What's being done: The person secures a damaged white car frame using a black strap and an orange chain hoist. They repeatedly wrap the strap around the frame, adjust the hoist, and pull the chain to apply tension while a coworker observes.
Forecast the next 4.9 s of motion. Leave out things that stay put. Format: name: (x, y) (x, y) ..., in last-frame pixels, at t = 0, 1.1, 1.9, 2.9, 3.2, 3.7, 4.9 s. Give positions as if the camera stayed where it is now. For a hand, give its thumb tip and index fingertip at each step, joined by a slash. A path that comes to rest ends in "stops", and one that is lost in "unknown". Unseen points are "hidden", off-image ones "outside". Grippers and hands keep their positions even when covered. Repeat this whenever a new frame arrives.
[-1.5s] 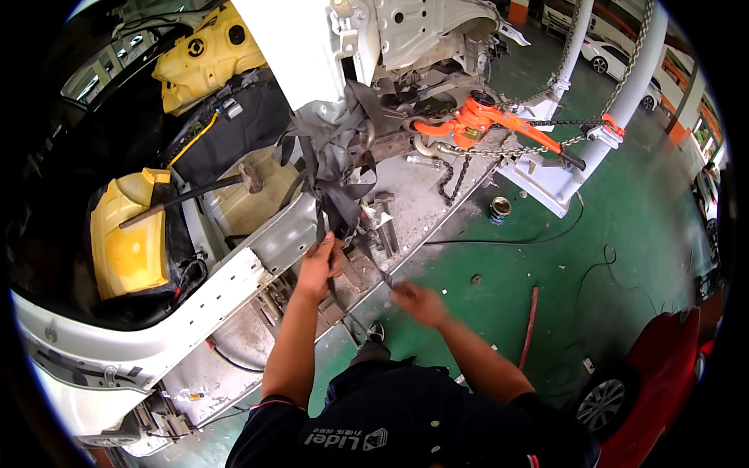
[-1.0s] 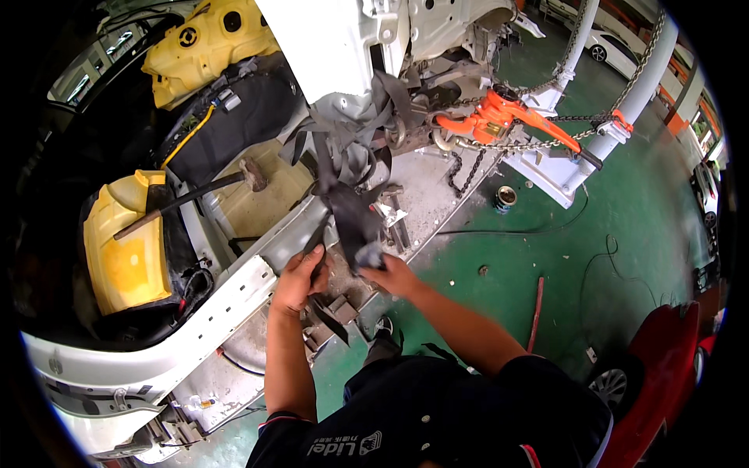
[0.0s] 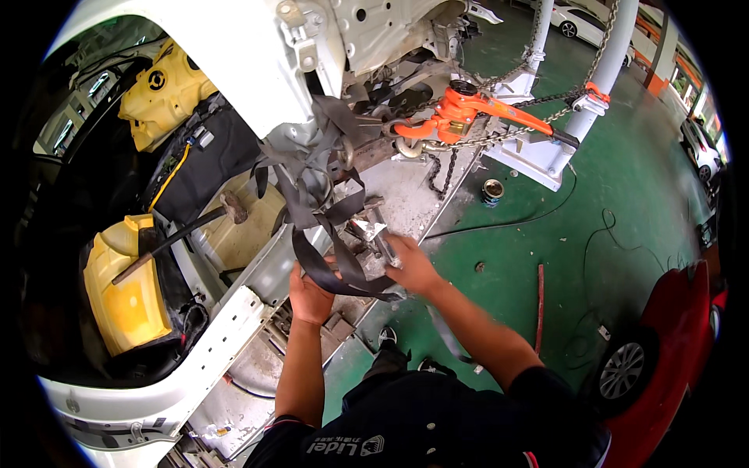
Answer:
long black webbing strap: (328, 267) (403, 214) (414, 228) (362, 200) (349, 215) (368, 179) (412, 245)
left hand: (296, 261)/(332, 256) (183, 246)/(183, 242) (268, 211)/(252, 204) (411, 301)/(409, 290) (410, 328)/(406, 316) (395, 313)/(393, 305) (430, 331)/(416, 329)
right hand: (388, 270)/(387, 241) (478, 286)/(472, 275) (481, 319)/(488, 310) (362, 128)/(373, 107) (343, 119)/(359, 110) (399, 182)/(396, 163) (481, 372)/(484, 366)

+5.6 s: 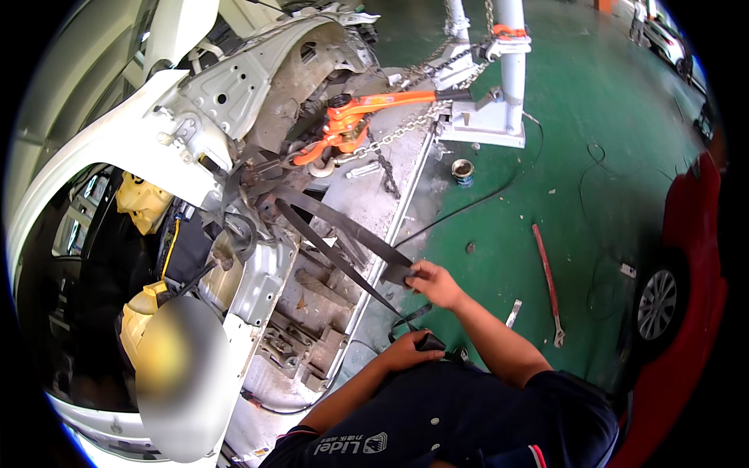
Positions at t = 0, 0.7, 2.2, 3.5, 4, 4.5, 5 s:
long black webbing strap: (349, 229) (346, 223) (339, 228) (367, 195) (388, 228) (391, 232) (320, 244)
left hand: (440, 355)/(437, 349) (434, 271)/(444, 275) (350, 216)/(355, 214) (362, 167)/(357, 163) (404, 312)/(406, 315) (424, 314)/(421, 315) (341, 240)/(340, 250)
right hand: (409, 281)/(409, 277) (435, 276)/(433, 267) (433, 194)/(425, 189) (360, 157)/(357, 145) (382, 174)/(380, 160) (362, 185)/(366, 185) (393, 174)/(400, 173)

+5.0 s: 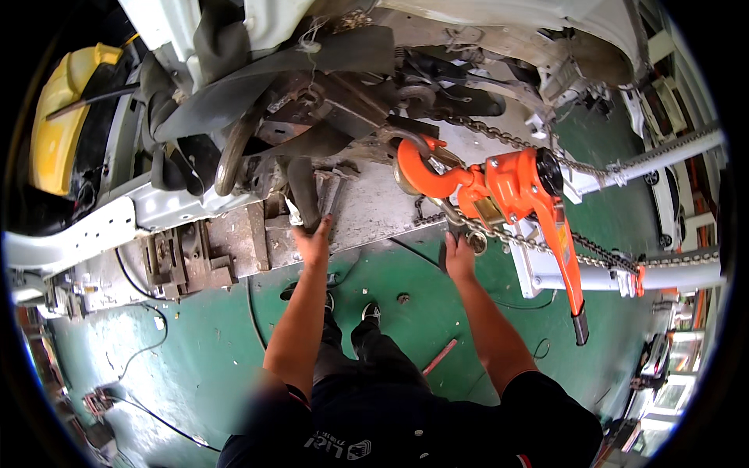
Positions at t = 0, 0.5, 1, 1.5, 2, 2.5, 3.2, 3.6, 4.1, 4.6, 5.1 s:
long black webbing strap: (304, 193) (296, 186) (322, 229) (351, 266) (370, 280) (369, 281) (332, 269) (344, 246) (344, 264) (338, 250) (360, 267)
left hand: (328, 217)/(315, 219) (318, 209)/(307, 193) (363, 305)/(367, 313) (398, 284)/(406, 289) (388, 301)/(394, 294) (357, 269)/(361, 278) (382, 305)/(380, 304) (366, 276)/(371, 296) (343, 273)/(330, 288) (348, 279)/(356, 294) (349, 280)/(351, 295)
right hand: (448, 234)/(452, 237) (479, 293)/(482, 295) (471, 313)/(474, 314) (399, 335)/(387, 339) (392, 317)/(380, 291) (470, 309)/(466, 293) (363, 273)/(369, 268) (361, 265)/(371, 275) (481, 275)/(474, 259) (365, 223)/(363, 221) (399, 287)/(393, 278)

